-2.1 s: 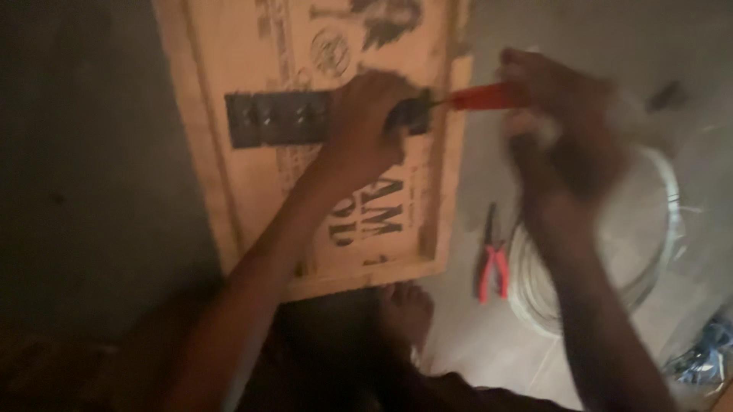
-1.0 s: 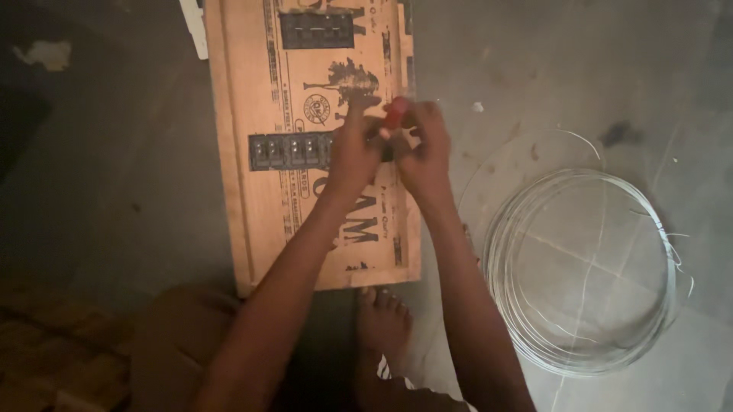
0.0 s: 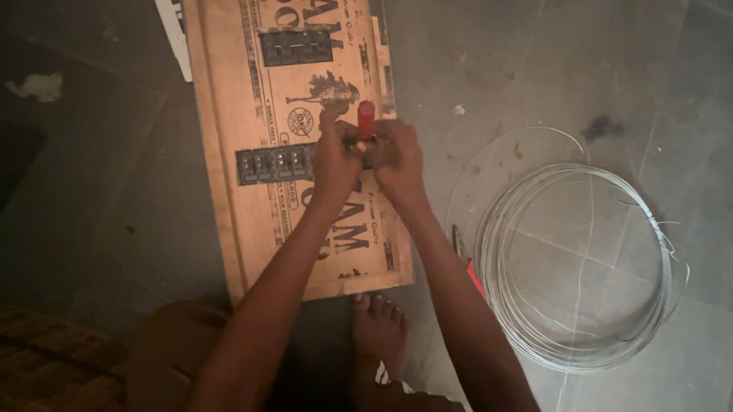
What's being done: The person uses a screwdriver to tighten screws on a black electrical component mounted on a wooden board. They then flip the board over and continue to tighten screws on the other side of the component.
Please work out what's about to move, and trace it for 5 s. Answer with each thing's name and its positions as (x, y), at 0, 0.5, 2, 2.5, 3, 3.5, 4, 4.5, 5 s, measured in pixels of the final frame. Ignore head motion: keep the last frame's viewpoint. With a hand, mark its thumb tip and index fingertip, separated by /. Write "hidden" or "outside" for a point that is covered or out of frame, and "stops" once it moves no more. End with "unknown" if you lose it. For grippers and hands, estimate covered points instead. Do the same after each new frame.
left hand: (357, 144)/(344, 105) (348, 154)/(339, 122) (274, 214)/(265, 211) stops
right hand: (370, 145)/(374, 124) (367, 141)/(376, 130) (364, 139)/(370, 133) (355, 144)/(361, 133) (359, 141)/(365, 136) (366, 143)/(361, 133) (362, 143)/(363, 133) (364, 141)/(365, 130) (367, 143)/(370, 134)

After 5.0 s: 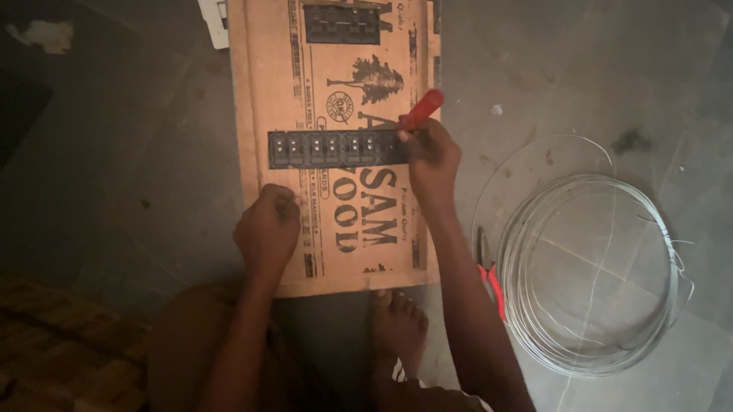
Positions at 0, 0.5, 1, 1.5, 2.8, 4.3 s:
red-handled screwdriver: (413, 118) (412, 112) (420, 116) (402, 116) (379, 128) (388, 138)
left hand: (292, 201)/(287, 198) (294, 202)/(288, 198) (292, 202)/(288, 197) (294, 200)/(290, 195) (330, 189)/(328, 182) (363, 155)/(345, 117)
right hand: (402, 135)/(406, 127) (398, 135)/(407, 118) (401, 134)/(403, 123) (387, 134)/(391, 120) (382, 140)/(383, 121) (384, 148)/(394, 129)

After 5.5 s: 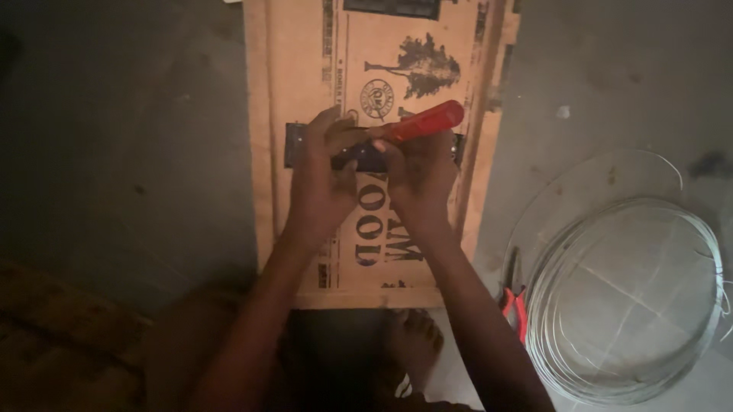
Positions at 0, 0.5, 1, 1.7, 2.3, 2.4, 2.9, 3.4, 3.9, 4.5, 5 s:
red-handled screwdriver: (403, 129) (394, 141) (379, 147) (381, 159) (385, 147) (385, 148) (384, 142) (383, 152) (391, 146) (389, 151) (389, 137)
left hand: (351, 166)/(336, 109) (345, 165)/(336, 109) (363, 155)/(341, 110) (359, 154)/(352, 127) (351, 159)/(351, 124) (340, 151)/(342, 123) (335, 155)/(347, 134) (344, 162)/(355, 139) stops
right hand: (383, 144)/(408, 123) (389, 154)/(383, 134) (366, 159)/(371, 130) (370, 158)/(373, 131) (391, 149)/(403, 124) (401, 148)/(408, 126) (391, 154)/(399, 129) (397, 154)/(411, 131) (410, 151)/(409, 134) (406, 161)/(416, 140) (390, 156)/(410, 110)

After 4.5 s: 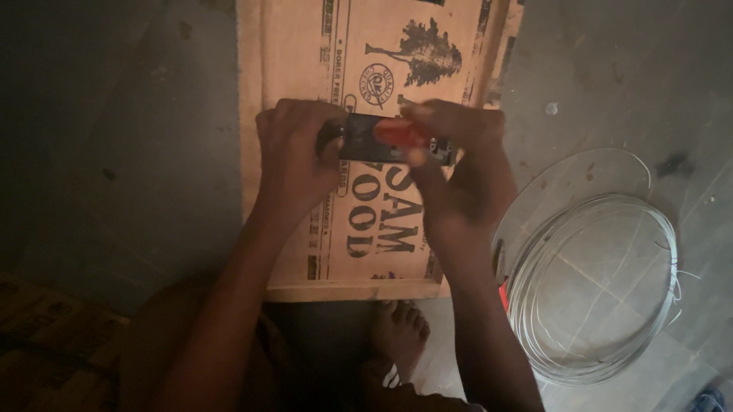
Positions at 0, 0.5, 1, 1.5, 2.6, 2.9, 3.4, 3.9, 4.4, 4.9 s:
red-handled screwdriver: (391, 132) (390, 117) (386, 121) (377, 124) (359, 130) (365, 128) (371, 117) (359, 116) (339, 125) (311, 140)
left hand: (334, 144)/(341, 120) (332, 145)/(342, 120) (334, 142)/(344, 121) (337, 142)/(350, 125) (296, 133)/(306, 101) (305, 133)/(320, 110) (314, 136)/(311, 77) (308, 137)/(311, 80) (311, 133)/(309, 81) (320, 128)/(311, 79)
right hand: (408, 142)/(418, 121) (388, 138)/(414, 89) (388, 129)/(418, 91) (386, 135)/(386, 119) (362, 151)/(365, 128) (384, 138)/(386, 118) (394, 122)/(419, 96) (390, 121)/(402, 100) (367, 131)/(348, 123) (330, 141)/(302, 104)

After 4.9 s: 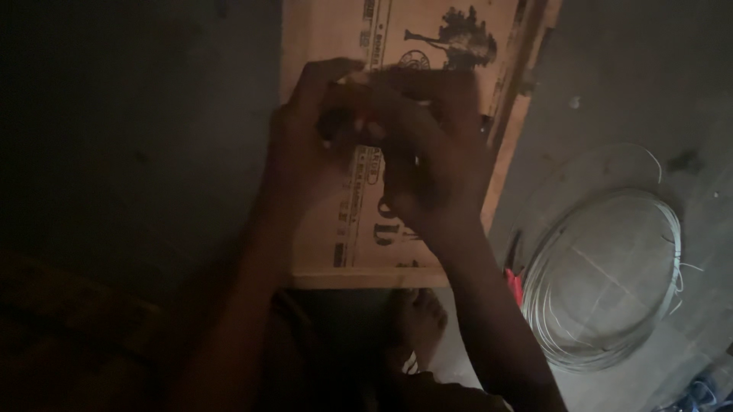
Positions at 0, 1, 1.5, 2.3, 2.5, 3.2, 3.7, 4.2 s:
red-handled screwdriver: (364, 122) (344, 83) (337, 69) (362, 85) (383, 97) (387, 110) (396, 105) (371, 100)
left hand: (356, 114)/(355, 63) (342, 88)/(345, 86) (346, 90)/(341, 92) (364, 96)/(366, 97) (365, 98)/(368, 96) (347, 107)/(350, 73) (367, 106)/(380, 91) (361, 111)/(370, 90)
right hand: (379, 126)/(364, 86) (449, 324)/(445, 309) (456, 330)/(452, 317) (533, 354)/(527, 335) (578, 320)/(578, 273) (409, 130)/(398, 84) (404, 129)/(411, 91) (368, 127)/(374, 79)

